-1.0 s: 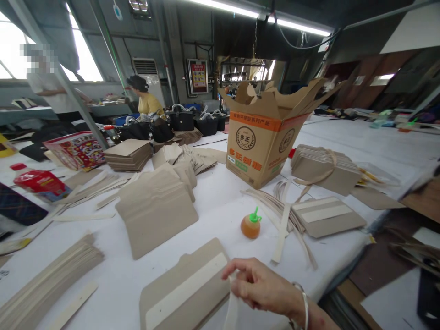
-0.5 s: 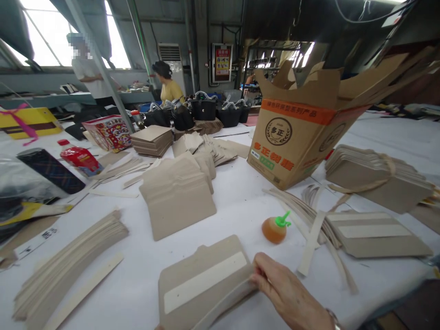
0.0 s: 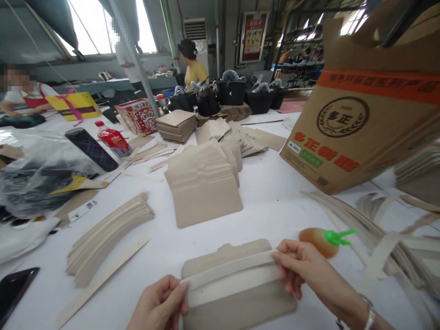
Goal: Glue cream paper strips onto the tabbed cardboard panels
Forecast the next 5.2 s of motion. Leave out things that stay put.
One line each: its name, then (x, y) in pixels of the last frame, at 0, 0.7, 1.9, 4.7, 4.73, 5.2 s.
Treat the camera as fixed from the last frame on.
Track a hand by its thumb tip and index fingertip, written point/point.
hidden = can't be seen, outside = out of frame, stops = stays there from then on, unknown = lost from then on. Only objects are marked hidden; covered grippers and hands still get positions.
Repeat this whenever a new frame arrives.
narrow cream paper strip: (230, 269) (225, 250) (227, 249) (222, 260) (224, 261) (220, 265)
left hand: (189, 280)/(182, 308) (191, 262)/(184, 282) unknown
right hand: (270, 250)/(279, 265) (267, 242)/(278, 263) (265, 241)/(274, 254) (268, 257)/(250, 252) (268, 257)/(250, 252) (258, 230)/(254, 221)

